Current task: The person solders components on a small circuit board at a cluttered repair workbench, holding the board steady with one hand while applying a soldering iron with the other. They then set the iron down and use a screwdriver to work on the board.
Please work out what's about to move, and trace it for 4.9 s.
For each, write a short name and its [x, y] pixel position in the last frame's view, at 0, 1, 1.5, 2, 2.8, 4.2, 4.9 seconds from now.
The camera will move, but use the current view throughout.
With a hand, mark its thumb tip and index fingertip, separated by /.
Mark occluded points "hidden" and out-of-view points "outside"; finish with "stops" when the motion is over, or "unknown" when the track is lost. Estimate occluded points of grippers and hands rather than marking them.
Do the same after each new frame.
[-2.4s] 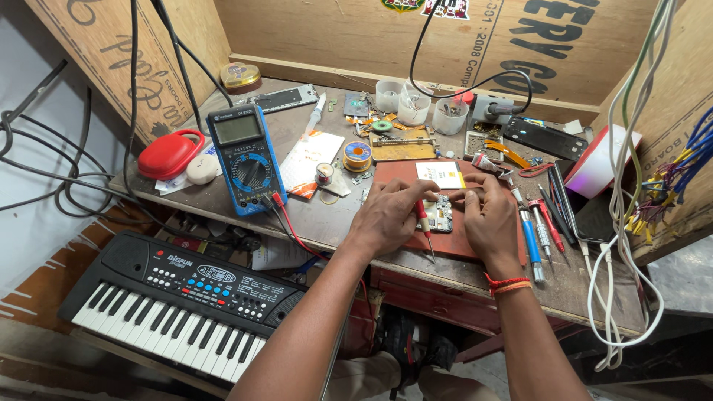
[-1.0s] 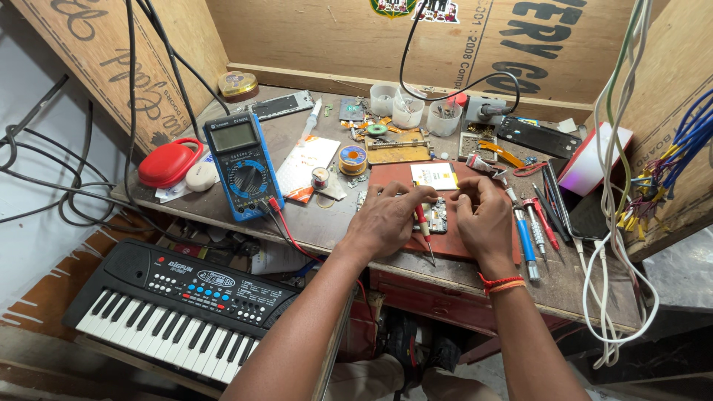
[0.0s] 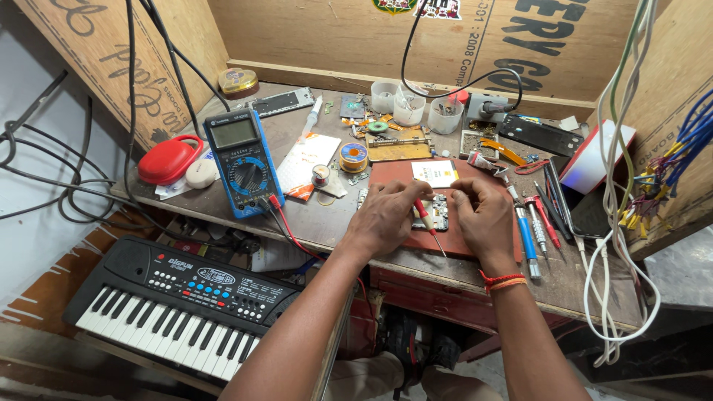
right hand: [456, 191]/[454, 186] [458, 195]/[451, 190] [462, 202]/[451, 196] stops

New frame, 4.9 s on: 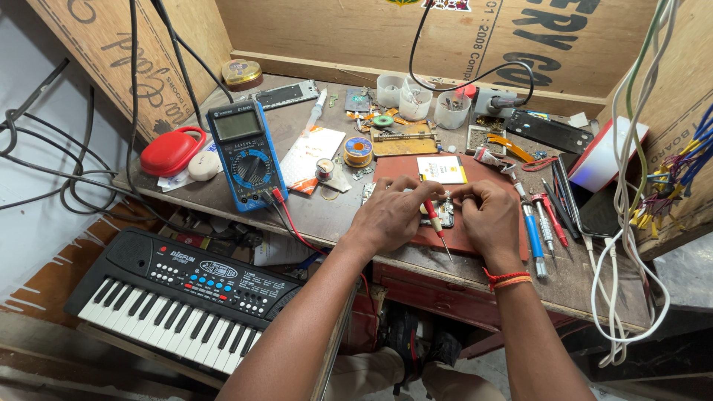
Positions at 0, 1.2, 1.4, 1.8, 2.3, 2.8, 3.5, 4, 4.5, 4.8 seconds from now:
right hand: [471, 197]/[457, 195] [467, 196]/[457, 195] [467, 200]/[455, 196] [458, 200]/[448, 195] [462, 192]/[464, 189] [452, 196]/[458, 193] [458, 197]/[459, 192] stops

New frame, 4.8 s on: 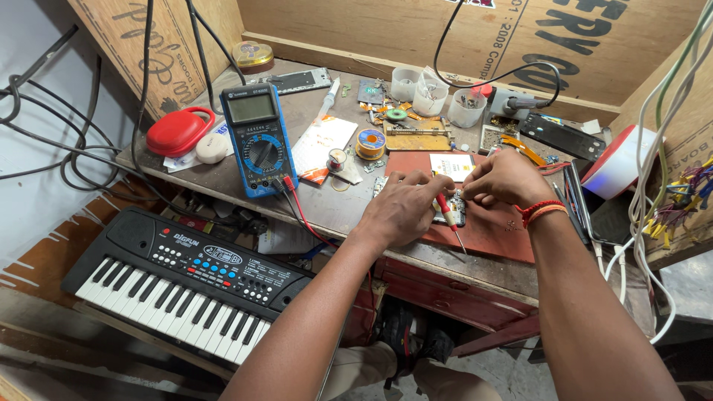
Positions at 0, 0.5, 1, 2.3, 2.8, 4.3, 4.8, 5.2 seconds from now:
red precision screwdriver: [448, 215] [449, 214] [448, 214] [448, 210] [445, 207] [470, 184] [549, 164] [574, 171]
left hand: [429, 209]/[448, 190] [431, 209]/[449, 189] [430, 209]/[450, 189] [426, 207]/[446, 180] [426, 205]/[445, 180] [439, 208]/[443, 146] [438, 219]/[446, 168] [438, 218]/[442, 184]
right hand: [464, 195]/[469, 191] [466, 192]/[468, 190] [466, 192]/[469, 191] [462, 192]/[469, 193] [533, 163]/[527, 179] [478, 197]/[481, 170] [535, 177]/[549, 162] [554, 177]/[566, 173]

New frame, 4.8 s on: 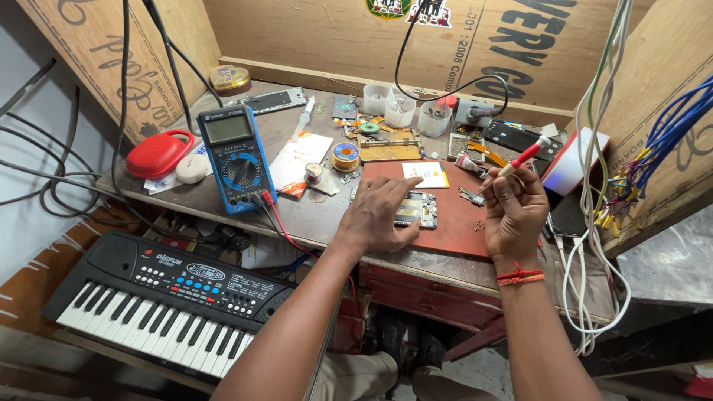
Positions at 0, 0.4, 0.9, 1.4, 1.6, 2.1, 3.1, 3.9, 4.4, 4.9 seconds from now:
red precision screwdriver: [513, 166] [536, 172] [523, 189] [495, 203] [487, 204] [489, 200] [450, 215] [446, 219] stops
small black phone module: [471, 197] [471, 197] [471, 197] [471, 197] [471, 197] [466, 192] [425, 199] [423, 199] stops
left hand: [414, 224]/[418, 175] [415, 223]/[417, 190] [418, 226]/[417, 185] [417, 223]/[415, 188] [418, 222]/[415, 187] [417, 216]/[417, 186] [413, 206]/[411, 201] stops
right hand: [501, 179]/[513, 164] [519, 178]/[529, 173] [504, 178]/[519, 182] [482, 194]/[484, 189] [473, 203]/[481, 197] [467, 198]/[481, 188] [429, 215]/[438, 199] stops

